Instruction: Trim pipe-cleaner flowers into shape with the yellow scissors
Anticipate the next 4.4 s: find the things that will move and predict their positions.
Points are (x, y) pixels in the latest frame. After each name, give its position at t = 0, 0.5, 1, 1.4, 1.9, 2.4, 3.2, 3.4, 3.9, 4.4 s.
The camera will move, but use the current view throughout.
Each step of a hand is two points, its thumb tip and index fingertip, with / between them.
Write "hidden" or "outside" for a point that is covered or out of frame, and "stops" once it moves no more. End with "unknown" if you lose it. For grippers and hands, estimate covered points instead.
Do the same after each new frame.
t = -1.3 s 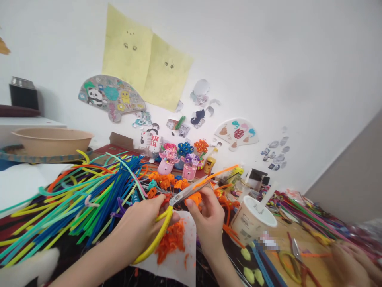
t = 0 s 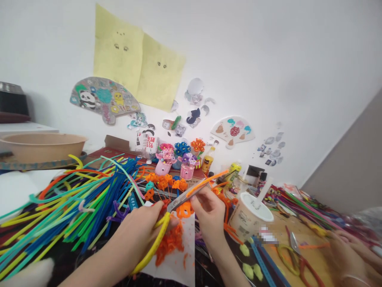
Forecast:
right hand: (191, 195)/(188, 198) (188, 197)/(185, 200) (185, 199)/(181, 199) (184, 200)/(180, 201) (185, 199)/(178, 201) (187, 203)/(185, 212) (190, 196)/(186, 202) (190, 196)/(187, 203) (189, 200)/(186, 204) (190, 202)/(188, 212)

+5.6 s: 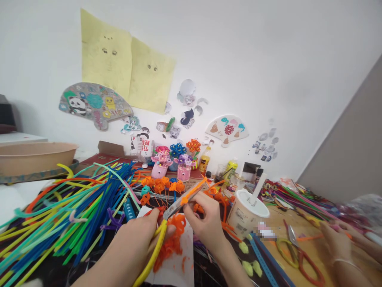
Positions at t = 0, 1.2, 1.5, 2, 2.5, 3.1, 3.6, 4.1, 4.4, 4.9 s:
left hand: (167, 224)/(160, 231) (170, 225)/(165, 234) (170, 227)/(164, 236) (172, 225)/(168, 236) (171, 224)/(165, 235) (165, 227)/(162, 235) stops

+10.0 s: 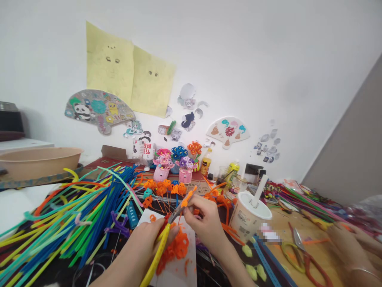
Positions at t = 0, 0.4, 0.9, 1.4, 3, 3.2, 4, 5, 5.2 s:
yellow and red handled scissors: (169, 222) (169, 221) (169, 221) (168, 220) hidden (129, 187) (177, 193) (153, 192) (151, 192)
orange pipe-cleaner flower: (184, 205) (184, 204) (183, 204) (183, 203) (198, 214) (197, 215) (190, 222) (179, 210) (176, 212)
left hand: (175, 228)/(169, 242) (172, 228)/(169, 238) (173, 227)/(167, 242) (175, 223)/(162, 249) unknown
right hand: (186, 210)/(185, 219) (185, 211)/(187, 221) (185, 212)/(186, 222) (185, 211)/(187, 220) (208, 190)/(206, 195) (208, 190)/(206, 194) (198, 195)/(197, 202) (171, 220)/(171, 209) (172, 225)/(168, 209)

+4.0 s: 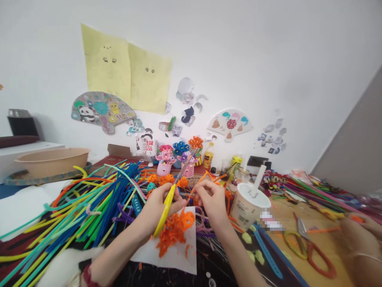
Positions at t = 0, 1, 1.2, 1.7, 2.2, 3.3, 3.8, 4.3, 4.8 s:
yellow and red handled scissors: (174, 185) (152, 185) (150, 184) (142, 181) (144, 181) (137, 183) (139, 183) (139, 179) (168, 195)
orange pipe-cleaner flower: (187, 211) (176, 201) (174, 202) (175, 203) (176, 204) (175, 199) (174, 202) (170, 205) (191, 183)
left hand: (191, 201)/(179, 200) (175, 192)/(163, 192) (174, 192)/(162, 192) (171, 188)/(160, 191) (172, 191)/(160, 190) (166, 187)/(159, 193) (167, 190)/(158, 189) (166, 187)/(159, 188) (174, 200)/(164, 208)
right hand: (196, 187)/(195, 193) (169, 209)/(170, 200) (170, 213)/(167, 200) (174, 205)/(170, 202) (173, 208)/(172, 201) (171, 211)/(175, 196) (169, 214)/(174, 201) (174, 208)/(172, 199) (186, 190)/(193, 181)

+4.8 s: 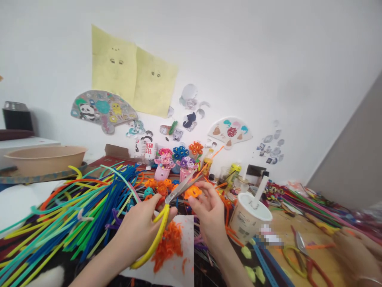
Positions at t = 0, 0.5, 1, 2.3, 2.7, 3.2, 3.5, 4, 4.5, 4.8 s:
orange pipe-cleaner flower: (193, 191) (196, 192) (197, 192) (194, 193) (191, 194) (191, 195) (190, 195) (188, 196) (186, 198) (188, 200)
left hand: (174, 208)/(163, 216) (174, 217)/(164, 223) (173, 219)/(162, 229) (170, 213)/(159, 228) (167, 214)/(154, 228) (166, 215)/(155, 225) (166, 215)/(156, 223) (170, 214)/(157, 224) stops
right hand: (188, 199)/(195, 188) (189, 199)/(198, 190) (190, 199)/(200, 192) (188, 201)/(196, 192) (195, 191)/(193, 192) (195, 192)/(190, 193) (192, 193)/(186, 198) (191, 193)/(186, 207) (188, 195)/(185, 210) (195, 190)/(190, 196)

